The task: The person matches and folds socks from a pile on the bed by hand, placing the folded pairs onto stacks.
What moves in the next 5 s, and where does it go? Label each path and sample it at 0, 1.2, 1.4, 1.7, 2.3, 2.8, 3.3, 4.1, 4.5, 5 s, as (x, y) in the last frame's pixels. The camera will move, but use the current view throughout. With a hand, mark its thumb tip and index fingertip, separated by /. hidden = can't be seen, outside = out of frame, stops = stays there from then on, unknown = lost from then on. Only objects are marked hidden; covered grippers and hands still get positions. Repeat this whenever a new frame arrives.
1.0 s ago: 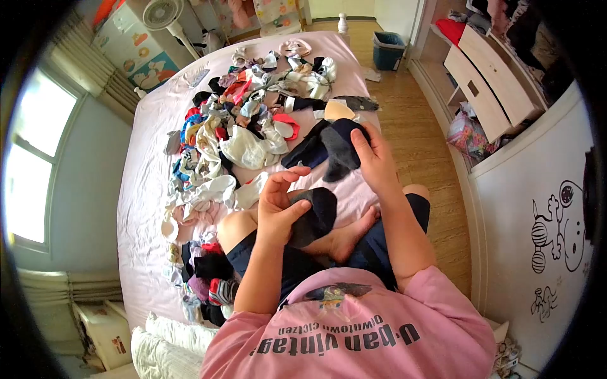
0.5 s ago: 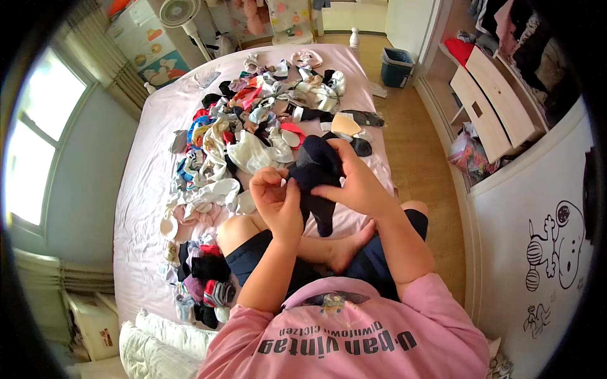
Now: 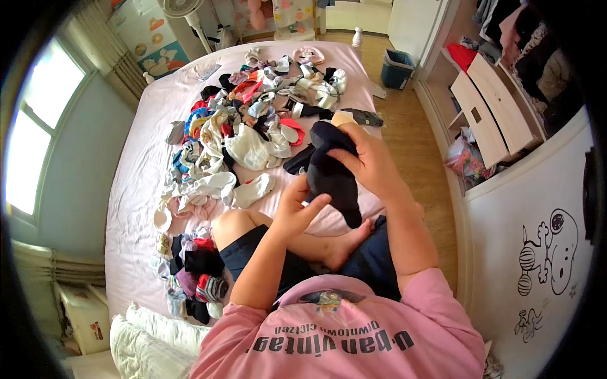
pair of dark gray and navy socks: (331, 172) (324, 187) (321, 188) (316, 183) (312, 207) (311, 191) (316, 191) (316, 194) (317, 192) (328, 200)
left hand: (331, 203)/(321, 170) (328, 186)/(338, 182) (320, 181)/(330, 183) (318, 185)/(323, 185) (307, 181)/(319, 179) (311, 194)/(311, 177) (316, 189)/(310, 170) (301, 185)/(311, 178) (308, 191)/(321, 189) (328, 211)/(322, 194)
right hand: (333, 153)/(335, 130) (325, 140)/(325, 126) (320, 159)/(317, 137) (320, 176)/(321, 146) (326, 195)/(318, 197) (313, 199)/(323, 157) (324, 189)/(321, 173) (330, 192)/(329, 169) (331, 190)/(330, 164) (336, 202)/(331, 179)

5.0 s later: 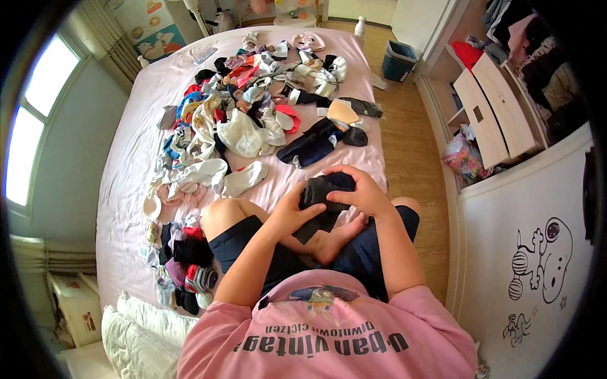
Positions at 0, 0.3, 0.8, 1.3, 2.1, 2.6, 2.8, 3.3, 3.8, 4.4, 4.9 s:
pair of dark gray and navy socks: (322, 194) (321, 187) (318, 191) (306, 178) (319, 181) (311, 189) (308, 203) (304, 201) (290, 195) (253, 200) (207, 235)
left hand: (322, 206)/(317, 186) (311, 195)/(311, 183) (304, 206)/(303, 190) (302, 194)/(296, 182) (312, 196)/(304, 188) (294, 182)/(293, 181) (298, 184)/(296, 188) (286, 181)/(301, 182) (294, 199)/(283, 188) (238, 203)/(256, 186) (212, 246)/(200, 230)
right hand: (331, 197)/(327, 172) (333, 183)/(339, 169) (332, 186)/(339, 176) (310, 195)/(324, 173) (319, 192)/(330, 171) (323, 189)/(318, 177) (322, 207)/(314, 196) (315, 208)/(305, 190) (308, 191)/(310, 189) (271, 206)/(273, 191) (215, 233)/(210, 223)

